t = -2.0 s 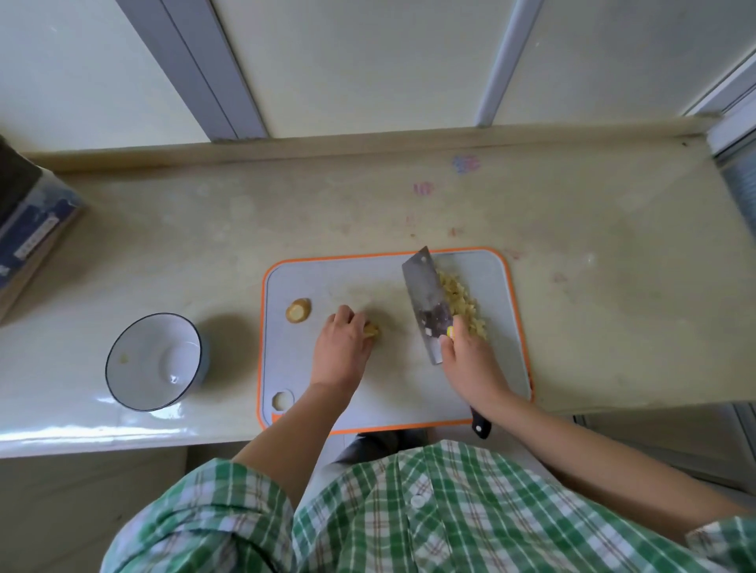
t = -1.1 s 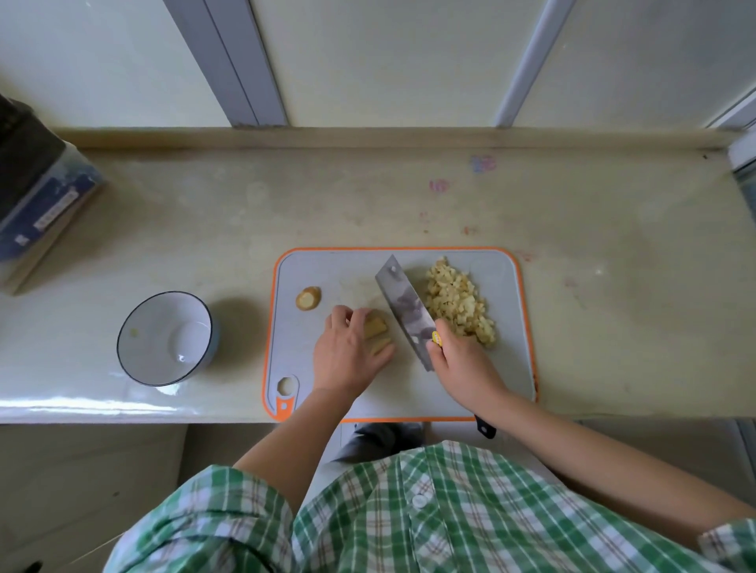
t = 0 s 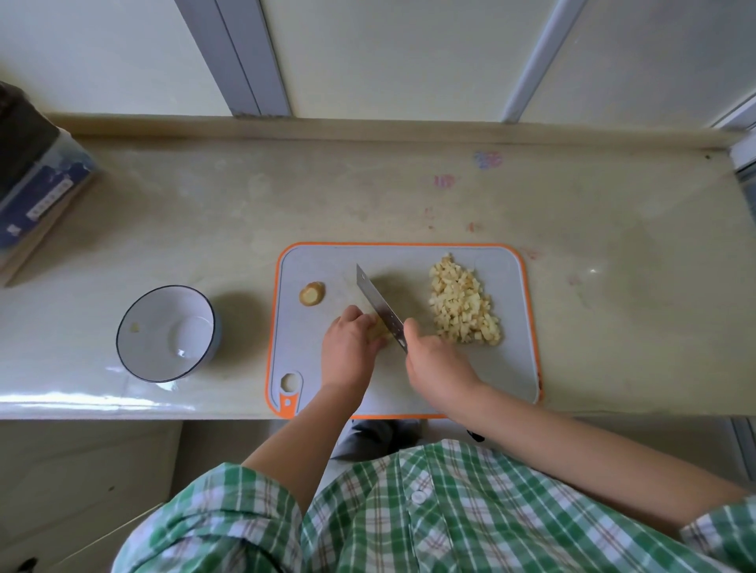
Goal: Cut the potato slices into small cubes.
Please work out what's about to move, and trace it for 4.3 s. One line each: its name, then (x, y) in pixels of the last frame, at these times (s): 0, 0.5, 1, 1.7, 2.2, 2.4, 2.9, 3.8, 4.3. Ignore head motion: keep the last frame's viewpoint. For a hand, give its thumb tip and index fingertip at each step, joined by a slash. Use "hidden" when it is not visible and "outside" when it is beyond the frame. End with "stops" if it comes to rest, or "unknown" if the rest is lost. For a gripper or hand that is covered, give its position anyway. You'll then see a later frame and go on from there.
cleaver with black handle: (385, 312) (392, 298) (382, 310) (381, 304) (371, 310) (369, 309) (377, 315) (371, 304) (396, 320)
bunch of potato slices: (377, 330) (376, 328) (373, 329) (371, 331) (370, 330) (369, 332) (365, 337) (372, 338) (341, 326)
left hand: (381, 340)/(373, 327) (384, 337)/(370, 318) (374, 342)/(369, 332) (375, 338)/(366, 328) (369, 341)/(364, 337) (370, 340)/(364, 337) (366, 342)/(357, 333) (366, 342)/(367, 336) (332, 339)/(328, 329)
right hand: (416, 345)/(409, 317) (412, 324)/(418, 323) (405, 341)/(405, 325) (403, 329)/(408, 326) (397, 342)/(395, 321) (398, 340)/(394, 319) (398, 339)/(404, 336) (394, 332)/(398, 321) (412, 340)/(416, 338)

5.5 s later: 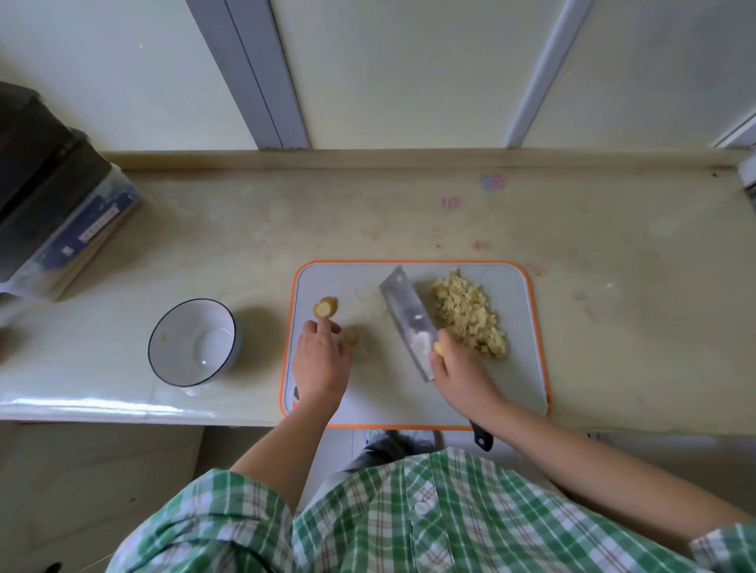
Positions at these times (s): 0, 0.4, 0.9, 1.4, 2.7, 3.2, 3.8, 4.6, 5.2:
cleaver with black handle: (413, 325) (429, 313) (435, 305) (432, 320) (419, 317) (426, 316) (409, 320) (394, 320) (397, 319)
round potato end piece: (325, 307) (329, 305) (354, 306) (383, 326) (364, 324) (368, 323) (384, 324) (384, 327) (377, 324)
left hand: (340, 338)/(335, 329) (321, 314)/(325, 287) (363, 310)/(353, 304) (379, 326)/(383, 311) (362, 325)/(354, 315) (364, 319)/(361, 316) (373, 336)/(372, 335) (377, 339)/(383, 338) (366, 336)/(368, 334)
right hand: (433, 348)/(436, 349) (448, 339)/(452, 342) (450, 330)/(456, 332) (453, 344)/(463, 351) (439, 339)/(449, 347) (446, 339)/(454, 345) (431, 343)/(436, 340) (436, 349)/(424, 336) (416, 342)/(423, 344)

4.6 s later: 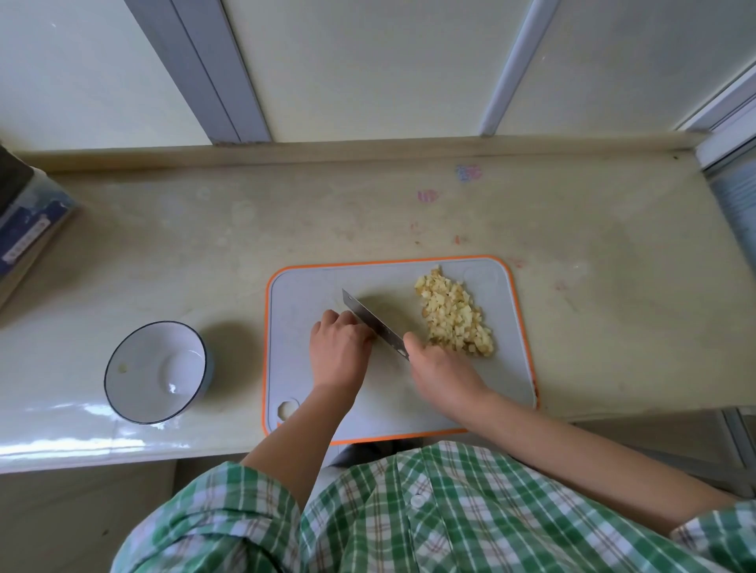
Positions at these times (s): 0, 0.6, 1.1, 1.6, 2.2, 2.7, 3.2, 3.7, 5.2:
cleaver with black handle: (379, 326) (383, 327) (403, 314) (417, 317) (428, 319) (409, 322) (399, 329) (390, 325) (425, 296)
round potato end piece: (369, 333) (361, 331) (332, 344) (333, 343) (388, 328) (389, 343) stops
left hand: (363, 347)/(368, 346) (350, 345)/(352, 342) (341, 358)/(321, 329) (333, 352)/(322, 345) (392, 324)/(382, 329) (389, 337)/(376, 357) (383, 341)/(374, 358) (386, 344)/(374, 354) (381, 353)/(397, 329)
right hand: (425, 354)/(412, 341) (405, 350)/(412, 351) (424, 339)/(430, 340) (436, 337)/(443, 340) (449, 344)/(455, 344) (434, 345)/(438, 340) (429, 360)/(426, 347) (425, 362)/(418, 346) (446, 325)/(453, 321)

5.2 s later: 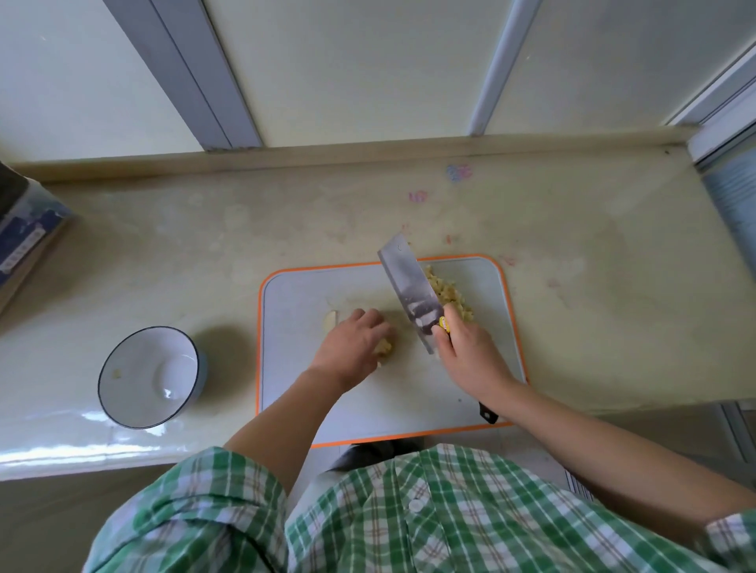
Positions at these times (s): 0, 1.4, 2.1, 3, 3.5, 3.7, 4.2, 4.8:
cleaver with black handle: (415, 297) (384, 321) (371, 313) (384, 307) (375, 314) (374, 314) (367, 314) (377, 285)
round potato end piece: (383, 345) (375, 339) (339, 334) (363, 330) (367, 331) (364, 331) (364, 331) (363, 325)
left hand: (373, 354)/(389, 330) (372, 341)/(371, 337) (341, 332)/(339, 329) (363, 328)/(360, 328) (351, 327)/(354, 321) (350, 327)/(351, 328) (354, 329)/(355, 333) (354, 326)/(350, 319)
right hand: (436, 324)/(442, 321) (411, 345)/(411, 336) (395, 334)/(400, 329) (406, 332)/(414, 334) (405, 333)/(412, 331) (402, 336)/(409, 336) (395, 342)/(396, 336) (398, 312)/(405, 313)

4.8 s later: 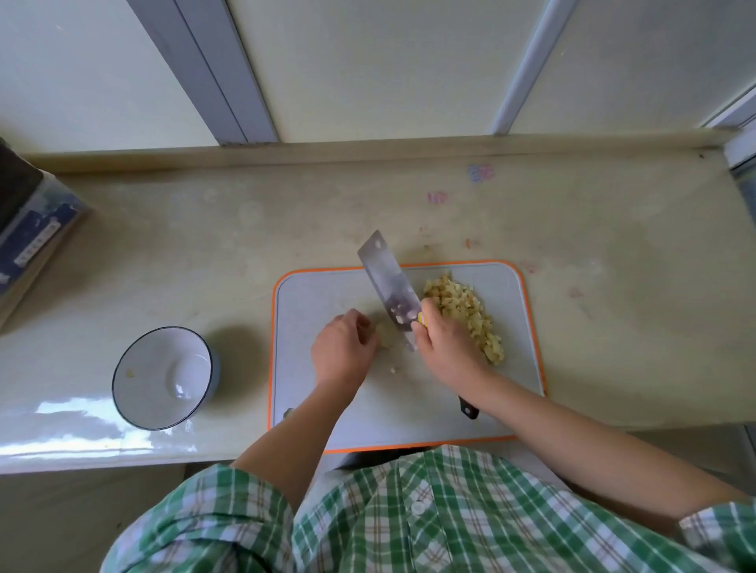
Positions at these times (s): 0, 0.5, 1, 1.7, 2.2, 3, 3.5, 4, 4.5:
cleaver with black handle: (395, 291) (400, 306) (406, 306) (394, 305) (375, 305) (368, 302) (367, 298) (414, 300) (385, 322)
left hand: (369, 331)/(365, 323) (378, 329)/(367, 328) (384, 334)/(383, 321) (383, 333)/(367, 330) (379, 335)/(377, 335) (369, 330)/(371, 335) (324, 338)/(326, 328) (344, 350)/(337, 353) (363, 345)/(360, 339)
right hand: (415, 320)/(423, 321) (423, 333)/(430, 333) (426, 333)/(433, 336) (416, 333)/(424, 336) (411, 350)/(409, 331) (391, 331)/(398, 324) (387, 326)/(396, 329) (431, 323)/(440, 326) (411, 344)/(415, 337)

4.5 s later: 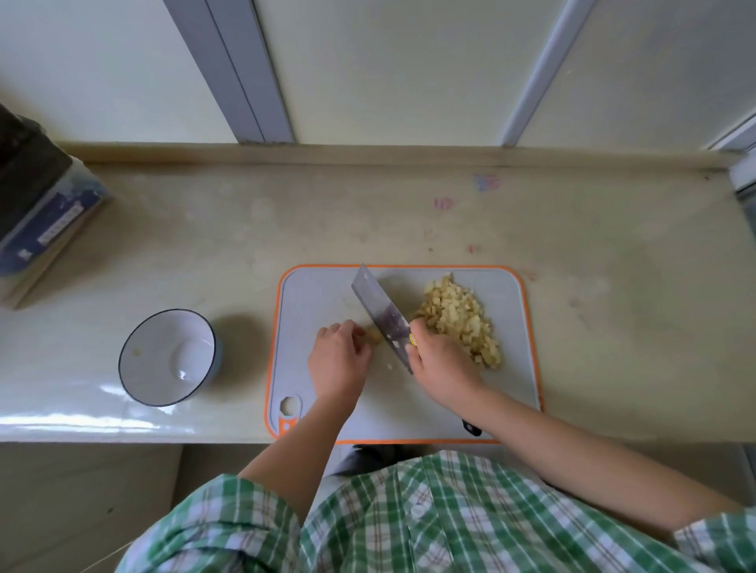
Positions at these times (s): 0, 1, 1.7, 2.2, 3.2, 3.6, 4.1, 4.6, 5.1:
cleaver with black handle: (385, 317) (390, 299) (386, 304) (376, 305) (407, 329) (465, 322) (505, 329) (444, 303) (431, 335)
left hand: (363, 340)/(360, 334) (376, 328)/(366, 328) (374, 331)/(374, 334) (375, 331)/(375, 336) (360, 352)/(366, 346) (432, 363)/(452, 328) (478, 349)/(465, 308) (466, 314)/(470, 336) (413, 331)/(419, 346)
right hand: (410, 339)/(414, 334) (412, 327)/(420, 330) (410, 332)/(416, 331) (402, 333)/(403, 322) (430, 354)/(435, 352) (473, 343)/(470, 342) (513, 350)/(507, 349) (479, 364)/(473, 339) (469, 341)/(453, 310)

